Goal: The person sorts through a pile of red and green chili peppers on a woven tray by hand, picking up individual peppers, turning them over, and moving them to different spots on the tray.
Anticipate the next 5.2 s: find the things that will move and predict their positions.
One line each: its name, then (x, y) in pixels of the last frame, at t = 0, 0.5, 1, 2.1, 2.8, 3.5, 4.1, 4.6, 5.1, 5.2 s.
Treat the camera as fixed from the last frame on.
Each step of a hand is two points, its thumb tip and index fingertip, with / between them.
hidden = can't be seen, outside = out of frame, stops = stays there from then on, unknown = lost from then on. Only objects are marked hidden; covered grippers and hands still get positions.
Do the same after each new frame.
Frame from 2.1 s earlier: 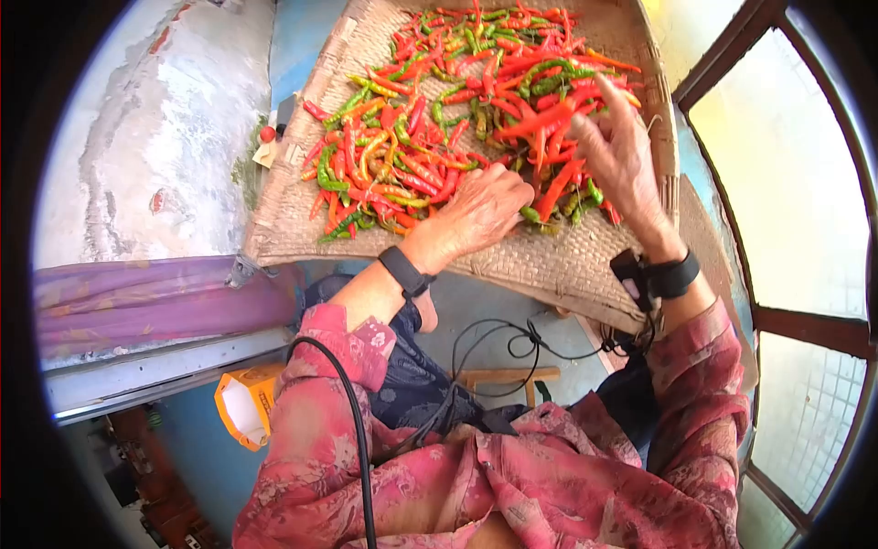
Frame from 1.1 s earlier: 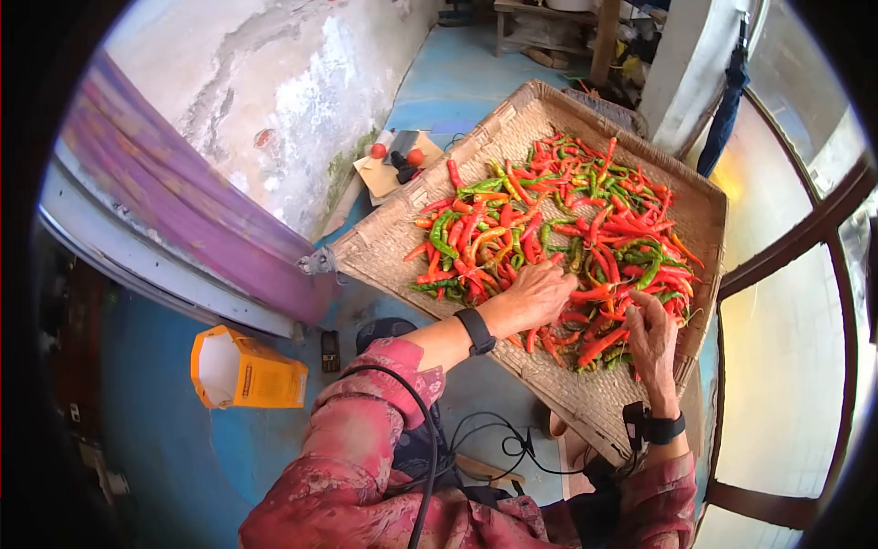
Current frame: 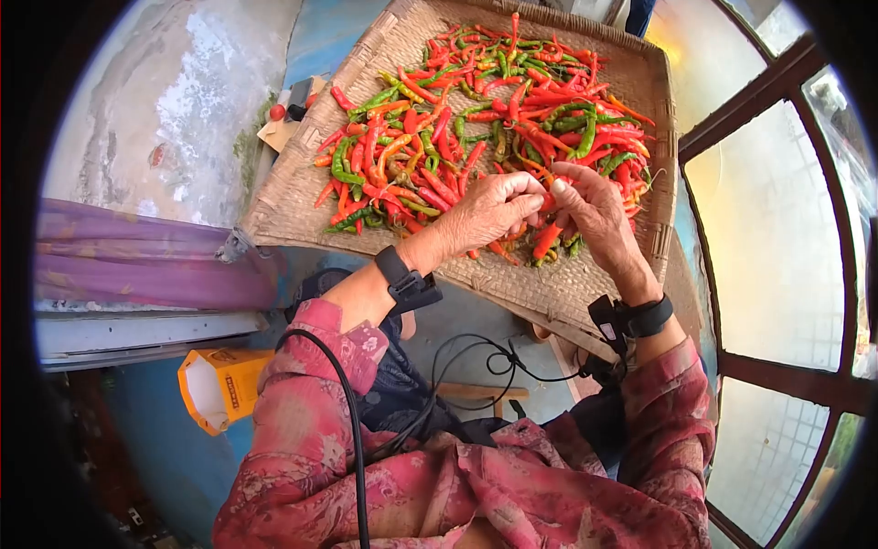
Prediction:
long orange-red chili pepper: (546, 192) (587, 115) (580, 119) stops
slim red chili pepper: hidden hidden hidden hidden hidden hidden (528, 199) (531, 150) stops
red chili pepper: hidden hidden hidden hidden hidden hidden hidden hidden (528, 206) (555, 160)
left hand: (542, 199)/(541, 205) (491, 197)/(481, 181) (527, 179)/(526, 178) (522, 196)/(523, 190) (519, 192)/(514, 177) (504, 196)/(496, 184) (526, 202)/(521, 192) (515, 208)/(515, 197) (515, 156)/(507, 164) (504, 183)/(500, 180)
right hand: (554, 184)/(553, 171) (605, 151)/(613, 125) (525, 207)/(519, 209) (530, 212)/(527, 195) (561, 192)/(558, 191) (614, 144)/(596, 140) (541, 214)/(537, 203) (581, 174)/(577, 164) (539, 226)/(545, 226) (562, 185)/(557, 189)

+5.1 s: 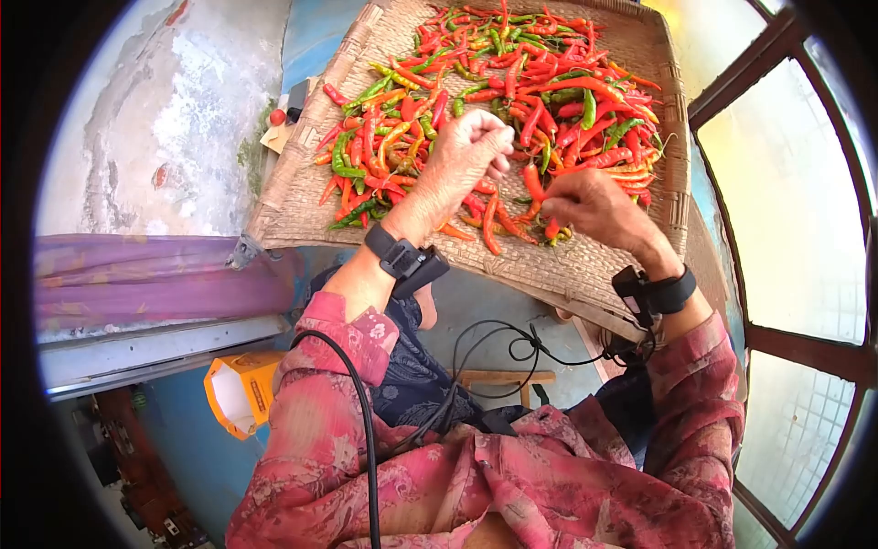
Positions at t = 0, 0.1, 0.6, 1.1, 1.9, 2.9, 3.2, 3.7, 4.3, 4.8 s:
red chili pepper: (534, 183) (555, 131) (553, 98) (553, 98) (553, 98) (553, 98) hidden hidden hidden hidden
curved orange-red chili pepper: hidden hidden (543, 162) (601, 97) (577, 114) (577, 114) (577, 114) hidden hidden hidden
small orange chili pepper: hidden hidden hidden (523, 227) (535, 178) hidden hidden hidden hidden hidden
long orange chili pepper: hidden hidden hidden hidden hidden (563, 156) (618, 102) (585, 115) stops
handful of red and green chilies: hidden hidden hidden hidden hidden hidden (388, 135) (388, 135) (443, 109) (439, 151)
left hand: (512, 131)/(507, 141) (506, 161)/(501, 158) (527, 180)/(522, 175) (511, 221)/(518, 208) (527, 151)/(520, 127) (534, 135)/(536, 148) (547, 191)/(548, 168) (496, 124)/(491, 115) (460, 122)/(440, 103) (564, 145)/(552, 133)
right hand: (547, 202)/(554, 202) (565, 156)/(561, 162) (554, 180)/(550, 153) (620, 104)/(604, 92) (545, 200)/(556, 201) (570, 185)/(581, 195) (628, 148)/(655, 111) (617, 189)/(627, 147) (572, 199)/(570, 184) (563, 158)/(555, 149)

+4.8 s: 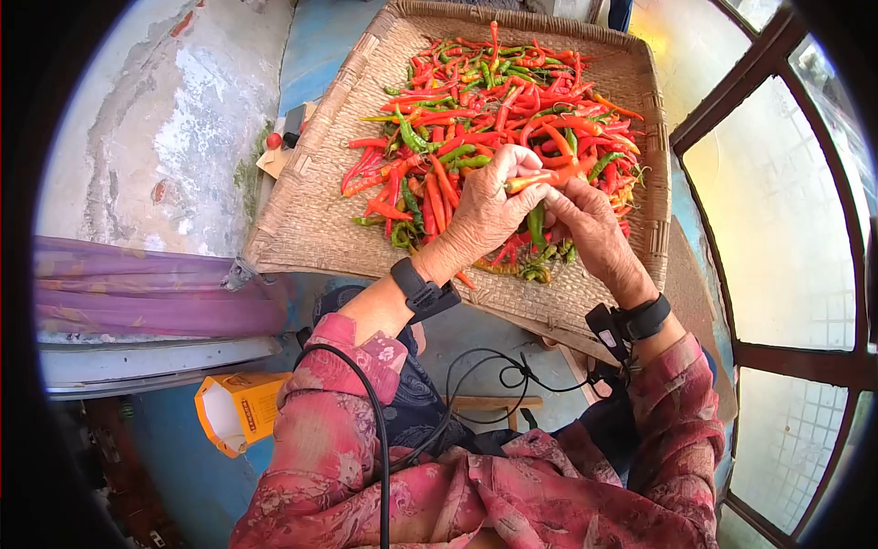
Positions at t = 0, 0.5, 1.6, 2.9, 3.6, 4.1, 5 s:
orange-red chili pepper: (549, 177) (602, 129) (557, 126) stops
bright green chili pepper: hidden (553, 199) (513, 228) (578, 93) stops
left hand: (546, 181)/(535, 170) (523, 175)/(518, 172) (470, 205)/(474, 196) (423, 125)/(429, 138) (459, 146)/(452, 146) (504, 180)/(499, 174) (482, 175)/(480, 172)
right hand: (545, 194)/(538, 184) (632, 137)/(615, 140) (540, 228)/(544, 216) (607, 140)/(583, 141) (542, 186)/(546, 208) (523, 200)/(512, 210) (535, 202)/(532, 170)

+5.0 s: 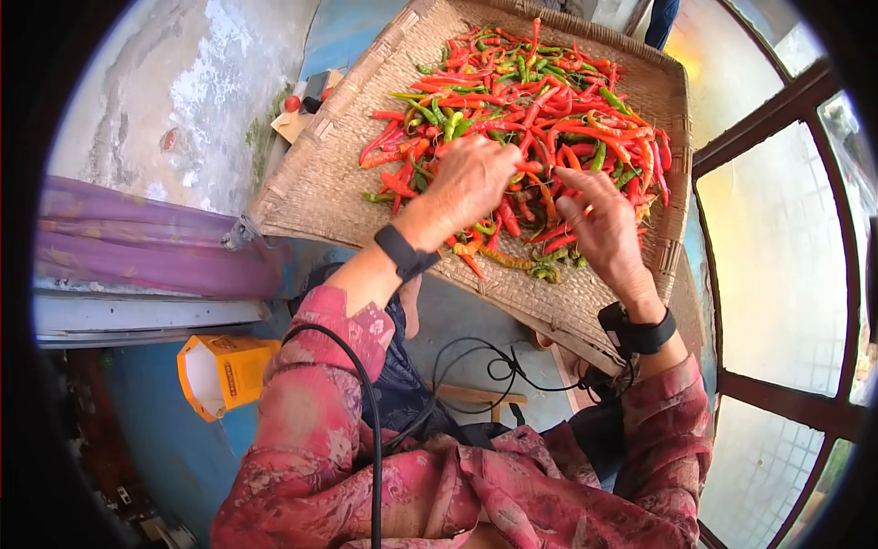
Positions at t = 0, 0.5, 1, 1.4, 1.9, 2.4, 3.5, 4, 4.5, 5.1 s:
orange chili with green tip: hidden hidden hidden hidden (562, 161) (582, 174) stops
curved green chili pepper: hidden hidden hidden hidden (507, 151) (538, 190) (619, 130) stops
glossy red chili pepper: hidden hidden hidden hidden hidden hidden (550, 202) (644, 131) stops
long hooked green chili pepper: hidden hidden hidden hidden hidden hidden hidden hidden (519, 201) (543, 195)
left hand: (510, 168)/(508, 164) (468, 109)/(459, 103) (460, 116)/(449, 110) (536, 188)/(536, 175) (491, 113)/(496, 125) (546, 151)/(547, 163) (543, 194)/(538, 192) (489, 183)/(501, 173) (500, 194)/(505, 192) (543, 206)/(547, 183)
right hand: (561, 202)/(563, 171) (592, 177)/(591, 187) (622, 169)/(624, 155) (562, 207)/(559, 173) (569, 197)/(571, 204) (545, 212)/(544, 204) (550, 221)/(558, 212) (657, 145)/(647, 131) (540, 217)/(537, 196) (550, 209)/(556, 198)

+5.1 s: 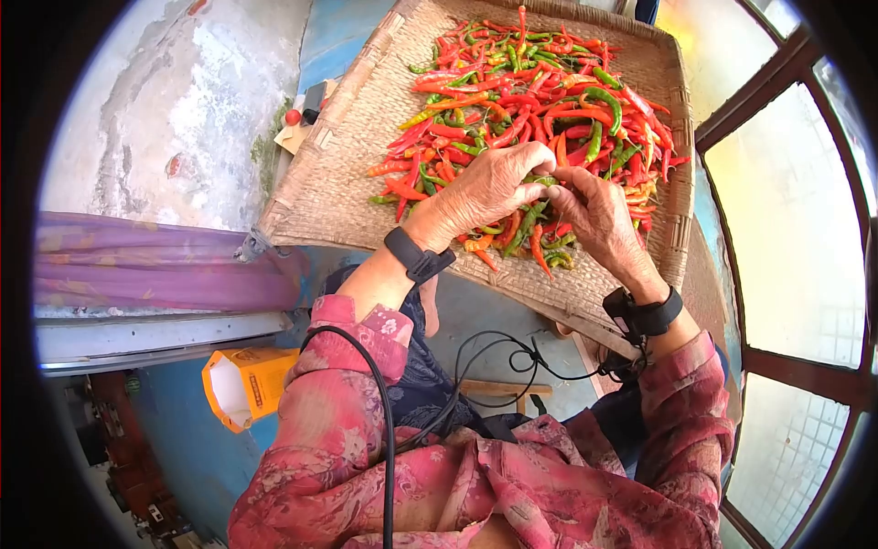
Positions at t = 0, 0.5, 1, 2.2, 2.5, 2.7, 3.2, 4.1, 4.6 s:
long hooked green chili pepper: (542, 180) (567, 131) (639, 86) hidden hidden hidden hidden hidden hidden
plump green chili pepper: hidden hidden hidden (549, 181) (591, 149) (594, 93) (576, 81) stops
yellow-green chili pepper: hidden hidden hidden hidden hidden hidden (512, 104) (647, 133) (666, 129)
crimson chili pepper: hidden hidden hidden hidden hidden hidden (502, 131) (549, 163) (566, 150)
left hand: (544, 191)/(545, 168) (505, 137)/(500, 132) (533, 158)/(522, 142) (554, 172)/(548, 172) (447, 119)/(440, 117) (425, 123)/(410, 116) (514, 146)/(498, 125) (526, 161)/(521, 150) (553, 171)/(553, 143)
right hand: (551, 193)/(556, 182) (619, 141)/(617, 147) (642, 129)/(636, 123) (543, 193)/(540, 186) (595, 143)/(578, 154) (614, 135)/(595, 128) (570, 173)/(560, 170) (639, 122)/(624, 128) (565, 172)/(555, 184)

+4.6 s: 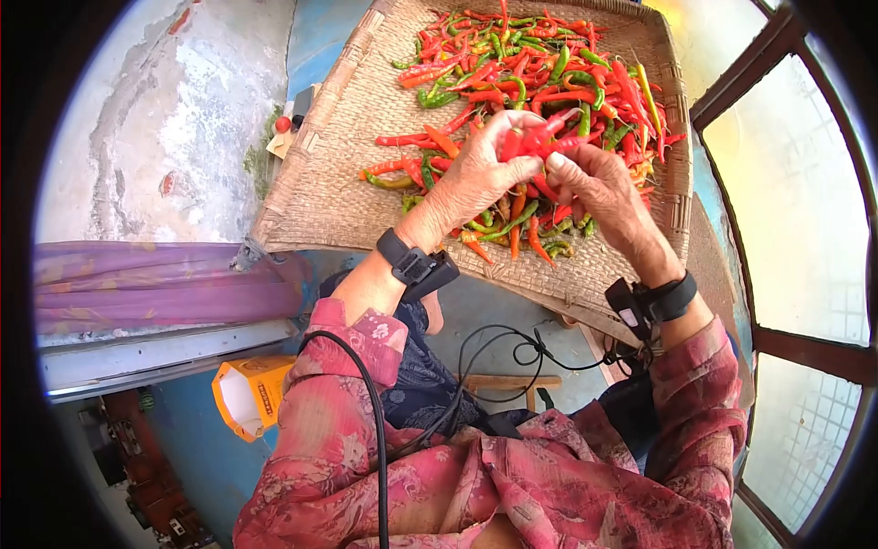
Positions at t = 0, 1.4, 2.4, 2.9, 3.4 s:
crimson chili pepper: (551, 133) (607, 121) hidden hidden hidden
long crimson chili pepper: (512, 144) (526, 178) (545, 216) stops
bent orange-red chili pepper: hidden hidden (515, 78) (568, 106) (619, 106)
left hand: (540, 157)/(539, 127) (506, 103)/(524, 97) (533, 149)/(546, 133) (484, 131)/(495, 110) (518, 147)/(516, 125)
right hand: (552, 157)/(545, 170) (546, 160)/(546, 166) (595, 136)/(594, 130) (584, 139)/(577, 134) (573, 158)/(571, 148)

